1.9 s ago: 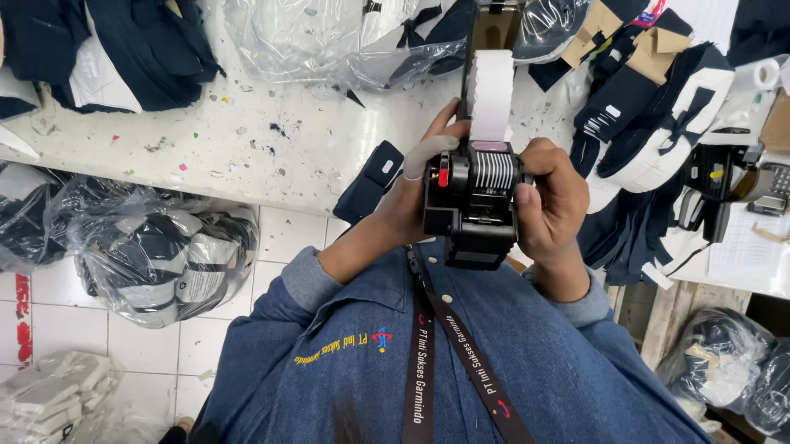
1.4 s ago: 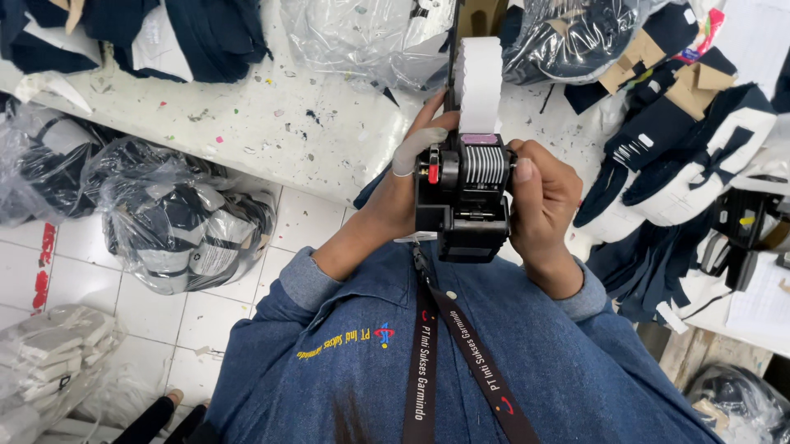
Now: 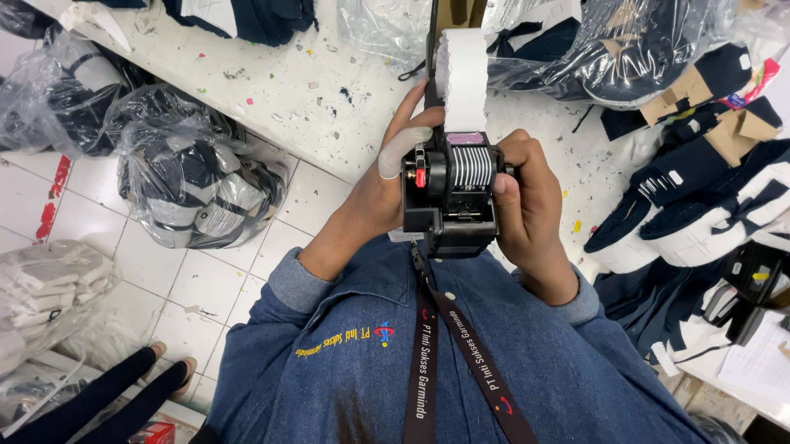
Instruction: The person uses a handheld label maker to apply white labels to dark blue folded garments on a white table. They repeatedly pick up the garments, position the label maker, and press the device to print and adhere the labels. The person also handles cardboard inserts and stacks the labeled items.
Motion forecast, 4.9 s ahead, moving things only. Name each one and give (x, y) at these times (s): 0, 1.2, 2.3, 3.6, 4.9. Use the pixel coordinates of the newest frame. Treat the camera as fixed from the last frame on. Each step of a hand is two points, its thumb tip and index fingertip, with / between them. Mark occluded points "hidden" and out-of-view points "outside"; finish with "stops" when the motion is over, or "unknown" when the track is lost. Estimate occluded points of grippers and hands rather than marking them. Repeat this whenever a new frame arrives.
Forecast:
black handheld label maker: (454, 166) (567, 166) (572, 160) (569, 167) (569, 167)
small navy fabric stack with white label: (398, 176) (398, 176) (398, 176) (427, 172) outside
left hand: (431, 170)/(428, 125) (518, 181)/(513, 144) (531, 190)/(533, 165) (425, 197)/(412, 157) outside
right hand: (504, 175)/(494, 176) (579, 200)/(602, 213) (589, 180)/(644, 145) (588, 191)/(618, 160) (562, 167)/(586, 183)

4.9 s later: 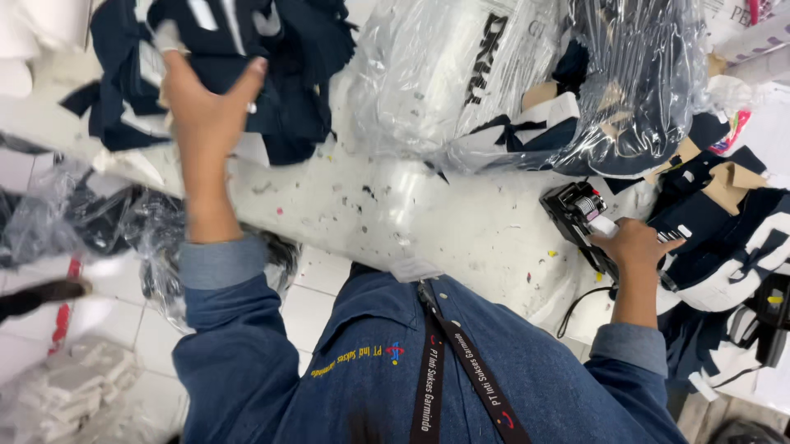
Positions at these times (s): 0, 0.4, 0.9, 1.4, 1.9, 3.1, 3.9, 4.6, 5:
small navy fabric stack with white label: (212, 31) outside outside outside hidden hidden hidden hidden hidden
large stack of navy fabric panels: hidden hidden (565, 70) (425, 199) (461, 254) (462, 253) (454, 246) (475, 253) (481, 255)
navy fabric tie strip: hidden hidden hidden hidden (497, 326) (483, 340) (543, 317) stops
brown cardboard insert: hidden hidden hidden (441, 242) hidden (482, 252) (467, 253) (472, 233) (500, 217)
left hand: (256, 62)/(195, 43) outside (338, 48)/(328, 11) (421, 200)/(413, 189) (476, 274)/(434, 232) (422, 233)/(364, 224) (463, 255)/(424, 238) (453, 250)/(416, 238) (467, 252)/(439, 227)
right hand: (588, 235)/(612, 246) (561, 68)/(558, 48) (554, 26)/(597, 26) (451, 188)/(436, 185) (476, 244)/(484, 256) (528, 260)/(559, 244) (465, 243)/(486, 228) (463, 236)/(467, 212) (538, 235)/(524, 224)

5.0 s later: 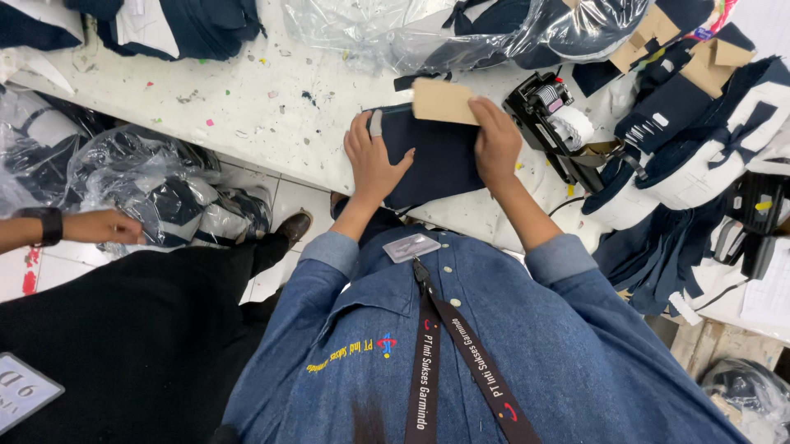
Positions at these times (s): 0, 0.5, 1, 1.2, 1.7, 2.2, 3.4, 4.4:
large stack of navy fabric panels: (430, 155) (436, 162) (425, 150) (425, 150) (425, 150) (425, 150) (425, 150) (415, 141)
brown cardboard insert: (444, 102) (528, 185) (490, 203) stops
left hand: (411, 149)/(376, 116) (431, 133)/(397, 141) (467, 163)/(472, 121) (468, 166)/(466, 125) (467, 163)/(462, 127) (467, 164)/(464, 127) (463, 165)/(462, 129) (449, 167)/(436, 119)
right hand: (484, 116)/(468, 102) (472, 168)/(493, 138) (581, 179)/(628, 191) (581, 167)/(621, 158) (575, 141)/(607, 114) (583, 142)/(629, 106) (578, 137)/(641, 99) (539, 172)/(546, 181)

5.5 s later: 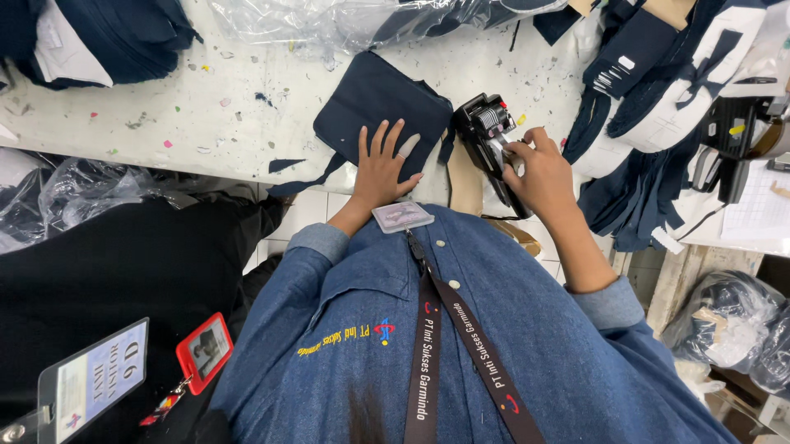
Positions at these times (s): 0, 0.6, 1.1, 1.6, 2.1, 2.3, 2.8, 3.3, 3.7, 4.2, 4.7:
black handheld label maker: (494, 146) (493, 141) (476, 134) (485, 146) (472, 140) (473, 131) (479, 130) stops
left hand: (422, 172)/(409, 144) (411, 130)/(404, 130) (416, 106)/(410, 102) (408, 91)/(402, 110) (403, 102)/(408, 107) (394, 100)/(398, 114) (393, 103)/(415, 96) (389, 102)/(403, 100) (407, 89)/(399, 106) stops
right hand: (508, 169)/(509, 152) (493, 188)/(513, 175) (465, 177)/(482, 167) (509, 180)/(518, 172) (494, 178)/(507, 171) (487, 171)/(493, 163) (491, 168)/(499, 163) (490, 166)/(496, 159) (506, 167)/(519, 162) stops

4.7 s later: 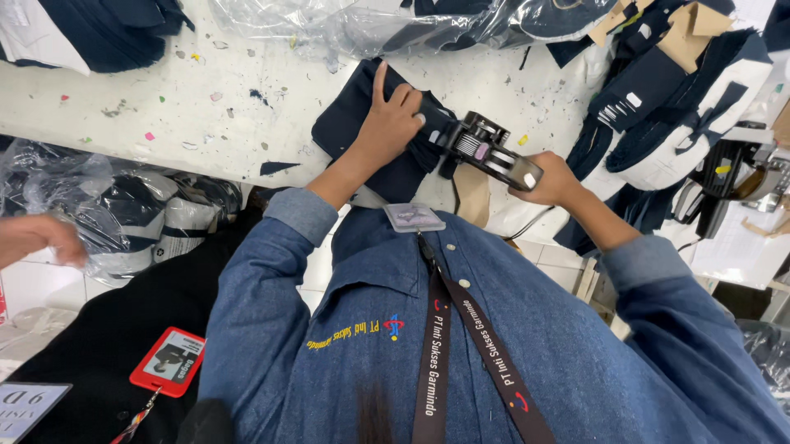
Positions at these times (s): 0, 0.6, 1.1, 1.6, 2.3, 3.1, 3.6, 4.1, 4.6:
left hand: (416, 105)/(406, 128) (406, 121)/(409, 132) (407, 121)/(409, 137) (410, 118)/(419, 127) (411, 126)/(415, 122) (406, 116)/(412, 124) (408, 115)/(418, 124) (419, 107)/(411, 126) (414, 113)/(408, 127)
right hand: (508, 189)/(523, 184) (505, 193)/(503, 176) (510, 194)/(518, 166) (512, 194)/(523, 190) (502, 190)/(515, 179) (492, 187)/(505, 182) (509, 190)/(516, 184) (513, 186)/(527, 179) (514, 183)/(529, 178)

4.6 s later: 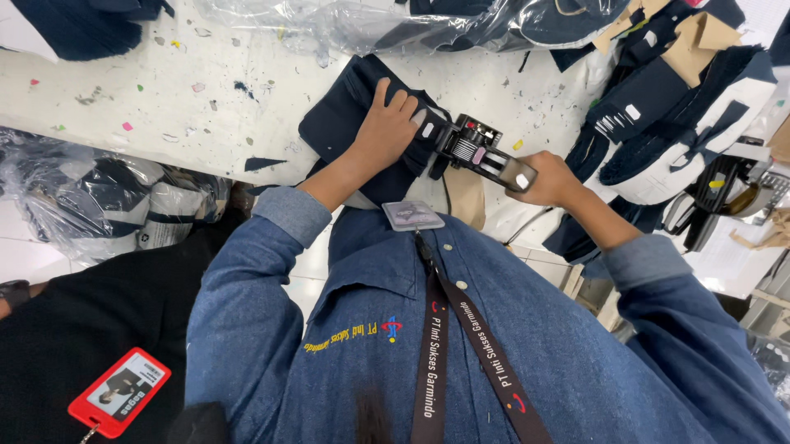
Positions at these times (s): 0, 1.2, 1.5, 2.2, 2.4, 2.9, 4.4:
black handheld label maker: (479, 153) (515, 140) (514, 154) (477, 146) (485, 158) (482, 152) (498, 137)
left hand: (408, 116)/(402, 130) (399, 114)/(397, 142) (359, 200)/(367, 167) (405, 109)/(403, 126) (410, 111)/(403, 131) (409, 101)/(400, 122) (414, 102)/(410, 120)
right hand: (508, 191)/(524, 186) (511, 188)/(528, 183) (511, 195)/(527, 192) (484, 187)/(490, 183) (499, 196)/(512, 192) (505, 189)/(516, 178) (509, 180)/(516, 171)

